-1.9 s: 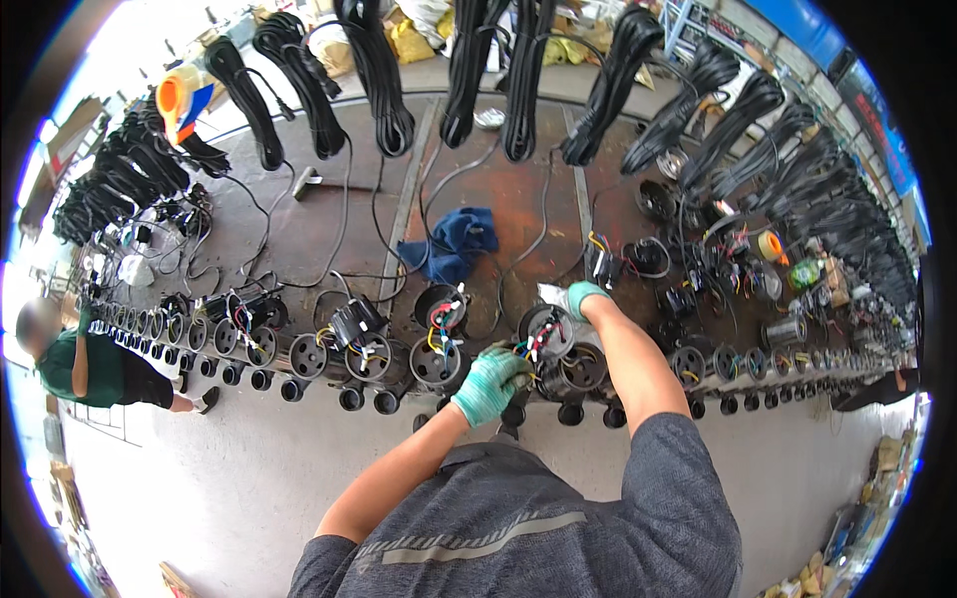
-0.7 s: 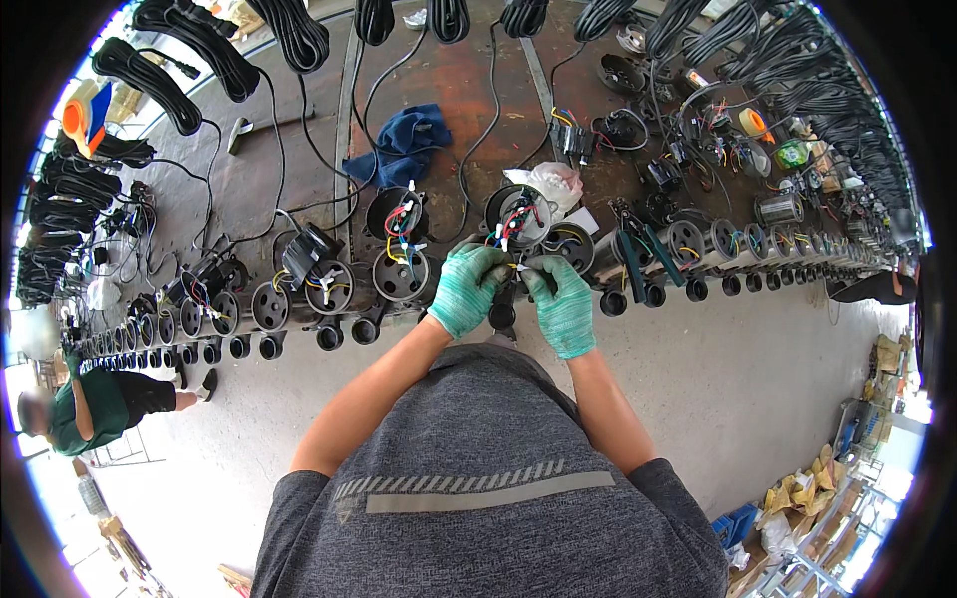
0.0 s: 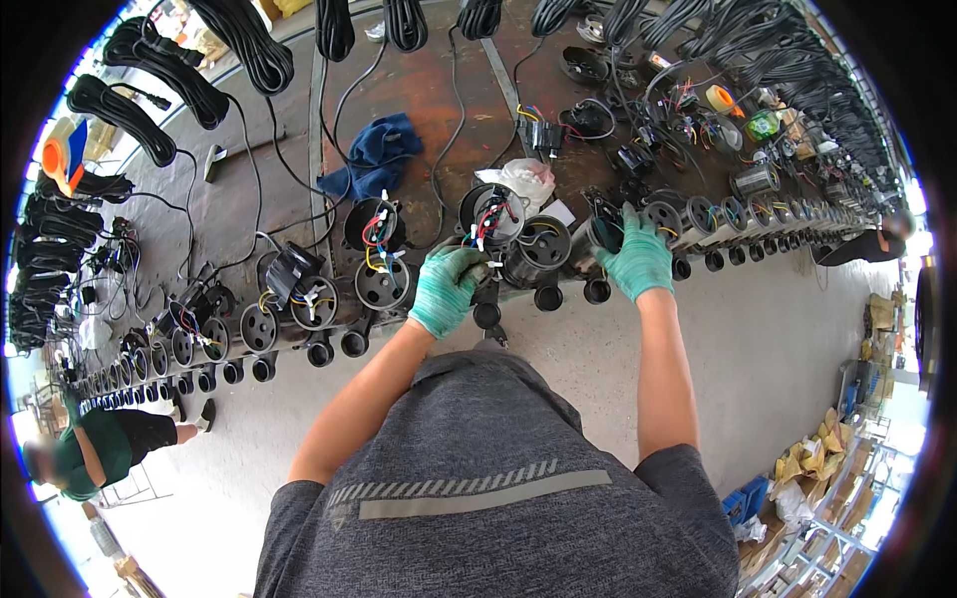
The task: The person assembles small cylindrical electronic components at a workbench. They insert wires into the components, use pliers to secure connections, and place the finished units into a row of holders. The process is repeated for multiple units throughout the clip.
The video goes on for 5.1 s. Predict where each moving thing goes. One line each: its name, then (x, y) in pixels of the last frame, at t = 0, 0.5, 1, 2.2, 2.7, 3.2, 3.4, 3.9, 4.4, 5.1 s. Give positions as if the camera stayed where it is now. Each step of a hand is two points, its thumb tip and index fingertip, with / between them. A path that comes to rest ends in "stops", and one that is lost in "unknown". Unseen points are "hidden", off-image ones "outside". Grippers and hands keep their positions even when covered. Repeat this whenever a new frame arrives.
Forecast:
green-handled crimping pliers: (604, 224) (536, 298) (508, 291) (602, 220) (612, 232) stops
small white wire crimp cap: (493, 265) (496, 263) hidden (491, 267) (488, 271) (486, 270) (472, 270) hidden hidden hidden
left hand: (481, 269)/(485, 259) (481, 269)/(484, 258) (479, 270)/(481, 259) (481, 272)/(484, 260) (482, 282)/(485, 262) (484, 283)/(487, 263) (485, 276)/(480, 265) (475, 264)/(486, 241) (467, 245)/(471, 231) (466, 256)/(470, 242)
right hand: (603, 249)/(630, 201) (536, 332)/(545, 273) (507, 322)/(515, 270) (585, 234)/(591, 204) (491, 248)/(481, 232) (494, 246)/(486, 232) (504, 238)/(503, 224) (500, 260)/(501, 255) (498, 249)/(499, 241) (491, 278)/(493, 275)

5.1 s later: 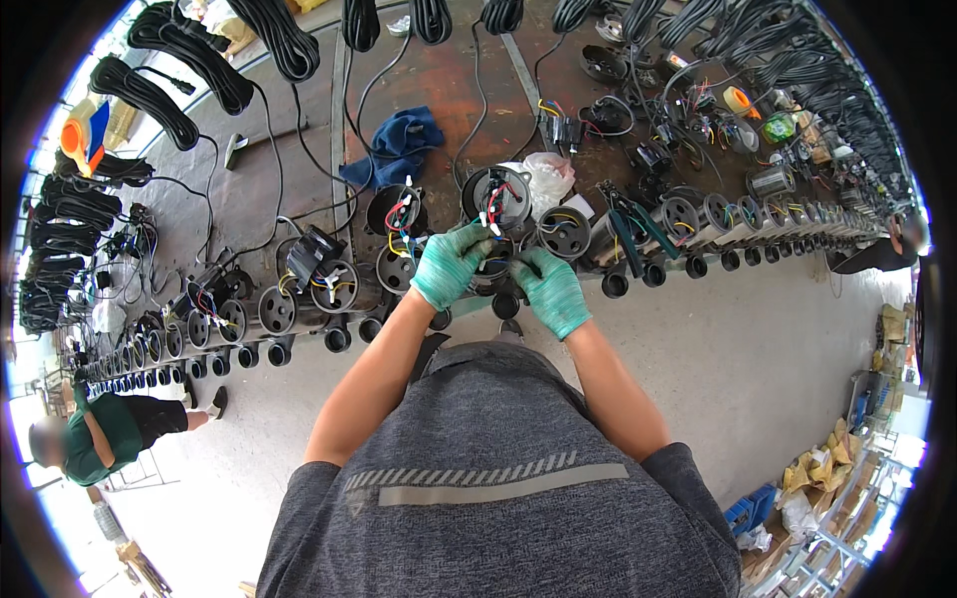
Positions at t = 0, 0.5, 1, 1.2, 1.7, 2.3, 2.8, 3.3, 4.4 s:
black round motor cap with capacitor and wires: (495, 199) (497, 219) (493, 211) stops
right hand: (511, 267)/(513, 265) (504, 275)/(506, 265) (508, 263)/(507, 251) (509, 259)/(510, 248) (503, 255)/(503, 256) (504, 266)/(503, 247) (508, 259)/(507, 248) (508, 248)/(499, 262) (556, 169)/(554, 169)

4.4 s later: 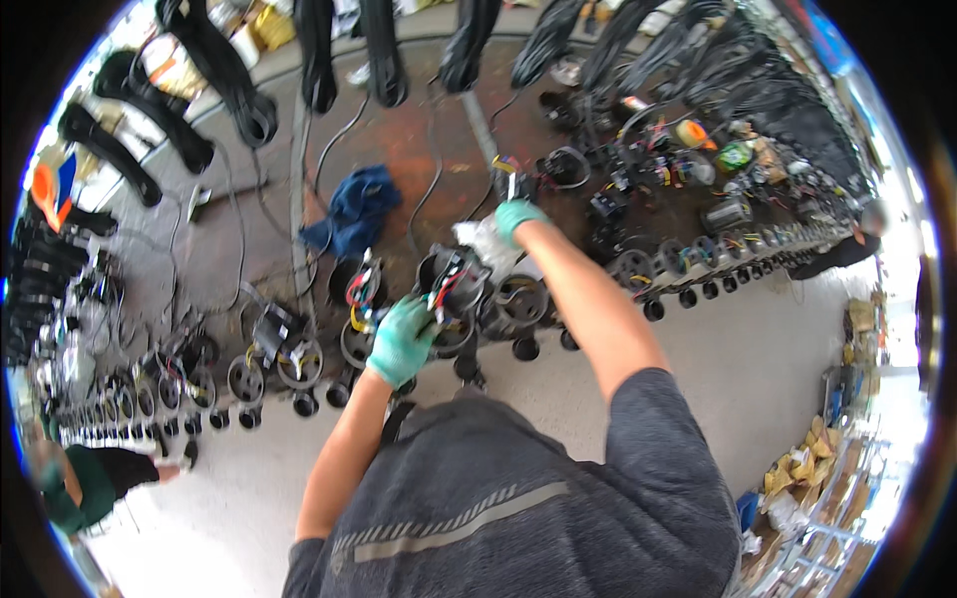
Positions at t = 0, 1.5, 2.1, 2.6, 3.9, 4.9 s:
green-handled crimping pliers: (586, 287) (586, 287) (586, 287) (583, 278) (471, 343) (464, 332)
right hand: (514, 225)/(512, 224) (473, 325)/(475, 311) (456, 322)/(463, 314) (581, 310)/(609, 256) (468, 374)/(488, 318) (471, 361)/(480, 313)

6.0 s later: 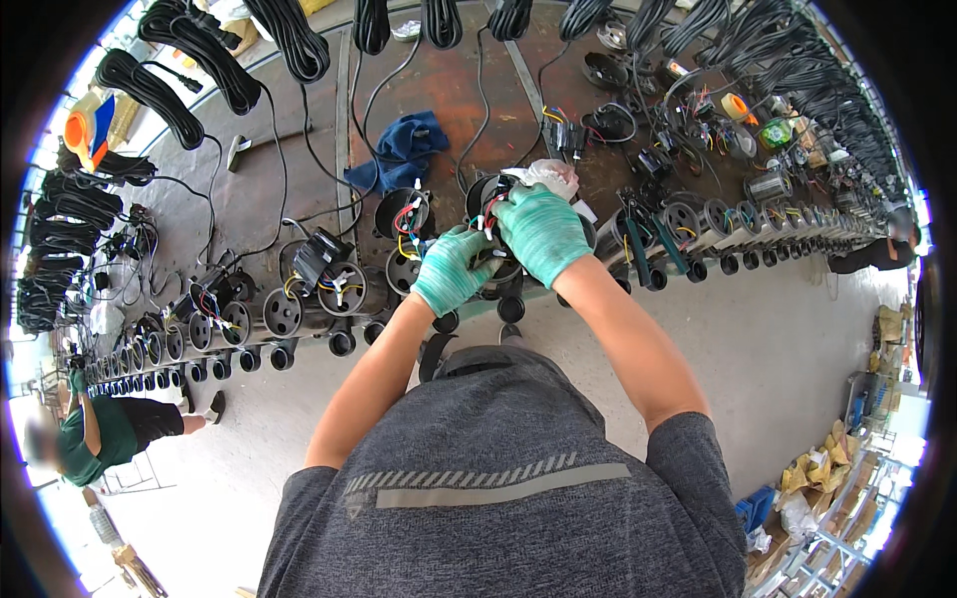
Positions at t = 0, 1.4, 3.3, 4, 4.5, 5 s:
left hand: (494, 263)/(493, 243) (474, 237)/(473, 200) (489, 253)/(497, 244) (493, 259)/(498, 246) (500, 271)/(507, 254) (496, 269)/(502, 254)
right hand: (508, 221)/(502, 209) (500, 233)/(504, 227) (523, 278)/(521, 272) (516, 266)/(519, 258) (514, 263)/(519, 256) (526, 265)/(528, 256)

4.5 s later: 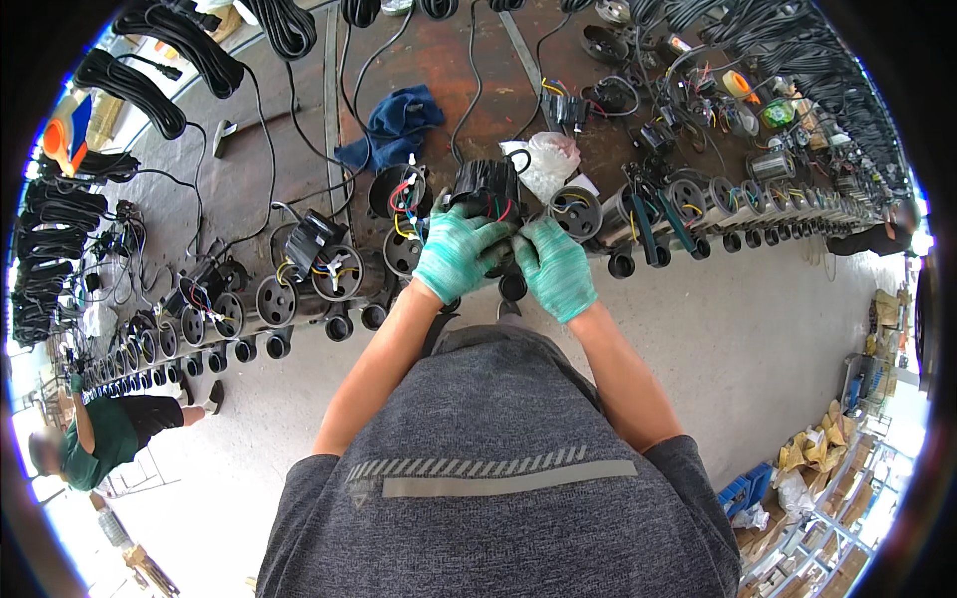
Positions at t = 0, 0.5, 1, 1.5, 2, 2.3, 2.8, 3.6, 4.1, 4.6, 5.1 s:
right hand: (517, 241)/(522, 233) (530, 243)/(532, 234) (517, 241)/(510, 248) (512, 249)/(519, 240) (524, 255)/(514, 239) (519, 245)/(520, 238) (567, 141)/(558, 135) (560, 150)/(557, 146) (546, 237)/(544, 225) (531, 246)/(532, 233) (512, 245)/(517, 237)

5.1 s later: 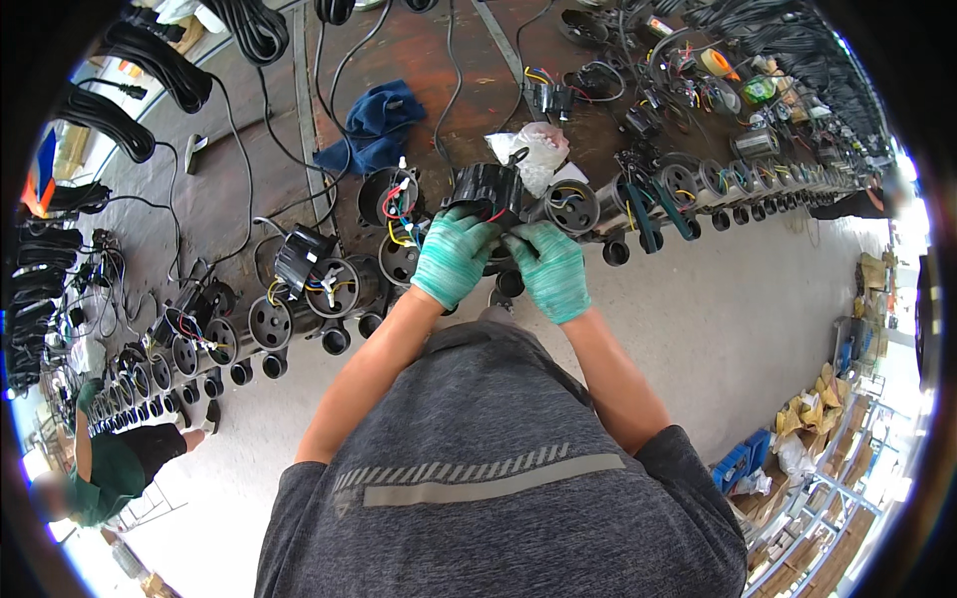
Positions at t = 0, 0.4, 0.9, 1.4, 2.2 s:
green-handled crimping pliers: (646, 199) (644, 189) (568, 262) (521, 262) (525, 275)
right hand: (510, 243)/(513, 234) (634, 206)/(667, 170) (563, 289)/(576, 242) (522, 284)/(534, 234) (517, 305)/(528, 255)

